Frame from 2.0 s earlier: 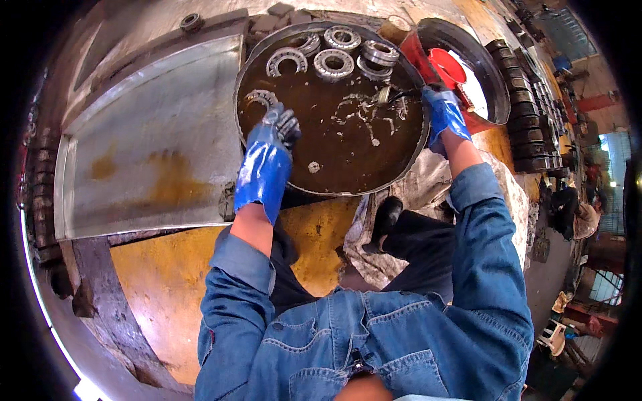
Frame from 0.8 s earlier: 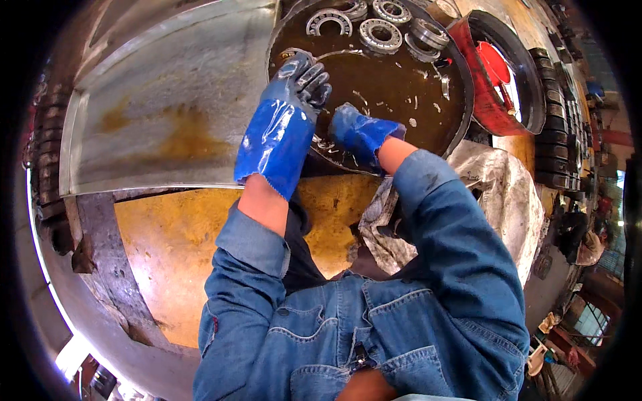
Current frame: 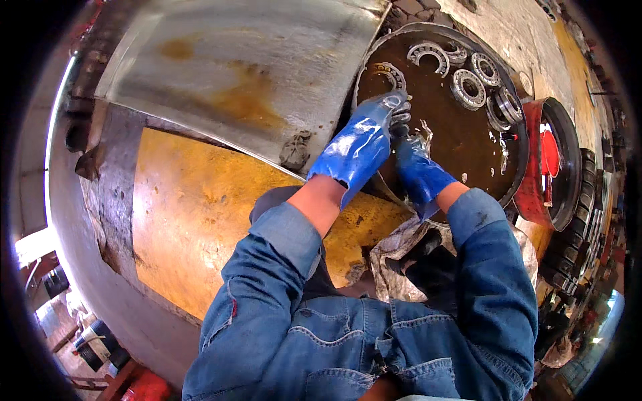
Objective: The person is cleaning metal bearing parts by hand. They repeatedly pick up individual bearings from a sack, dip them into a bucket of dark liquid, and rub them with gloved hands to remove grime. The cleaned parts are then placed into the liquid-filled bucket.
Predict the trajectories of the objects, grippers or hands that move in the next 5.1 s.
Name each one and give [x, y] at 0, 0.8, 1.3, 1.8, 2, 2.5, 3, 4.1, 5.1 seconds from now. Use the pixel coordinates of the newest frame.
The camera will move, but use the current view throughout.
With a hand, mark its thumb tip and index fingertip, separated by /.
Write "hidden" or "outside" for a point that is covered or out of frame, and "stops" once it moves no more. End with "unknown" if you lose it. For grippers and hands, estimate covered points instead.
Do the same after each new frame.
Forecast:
left hand: [388, 111]/[393, 109] [384, 102]/[390, 101] [378, 101]/[388, 102] [364, 108]/[376, 108] [375, 93]/[387, 94] [379, 68]/[394, 72] [382, 75]/[400, 79] [380, 73]/[393, 78] [392, 78]/[405, 82]
right hand: [390, 155]/[394, 151] [409, 167]/[401, 155] [409, 175]/[405, 168] [412, 180]/[411, 176] [414, 182]/[415, 178] [412, 170]/[417, 165] [402, 178]/[411, 171] [401, 171]/[409, 162] [413, 172]/[417, 164]

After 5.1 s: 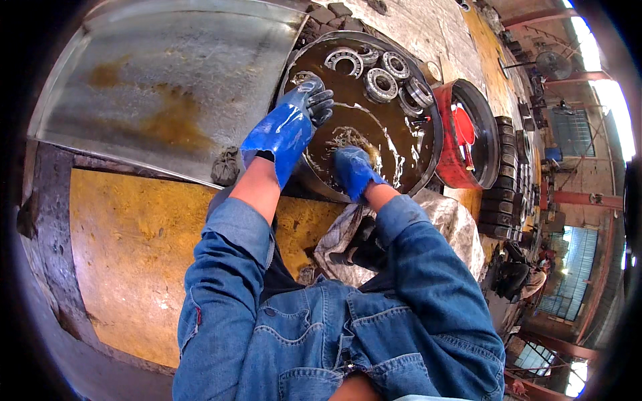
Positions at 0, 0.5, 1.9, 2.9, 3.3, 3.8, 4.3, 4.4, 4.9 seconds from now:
left hand: [319, 82]/[331, 84] [311, 83]/[321, 85] [307, 89]/[315, 91] [313, 84]/[318, 87] [306, 83]/[311, 86] [294, 84]/[298, 85] [308, 83]/[313, 88] [306, 84]/[310, 89] [307, 89]/[319, 92]
right hand: [344, 166]/[346, 159] [333, 152]/[329, 145] [335, 144]/[339, 130] [347, 131]/[341, 128] [377, 74]/[369, 68] [363, 136]/[350, 135] [374, 120]/[362, 118] [363, 129]/[357, 129] [401, 104]/[395, 95]

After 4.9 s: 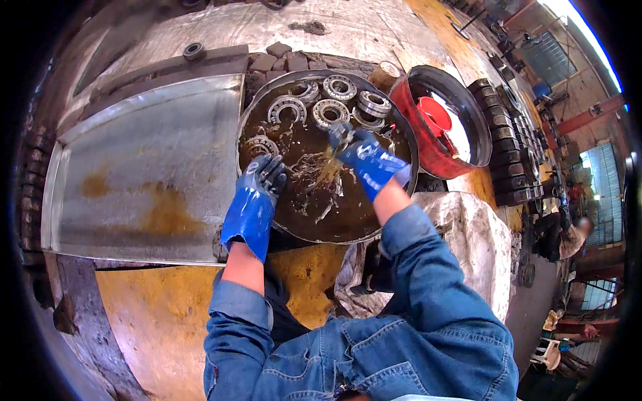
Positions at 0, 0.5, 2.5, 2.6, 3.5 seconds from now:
left hand: [245, 162]/[258, 158] [247, 159]/[260, 157] [253, 159]/[266, 157] stops
right hand: [343, 128]/[333, 122] [389, 134]/[378, 133] [356, 88]/[347, 85] [353, 92]/[349, 88] [374, 134]/[365, 133]

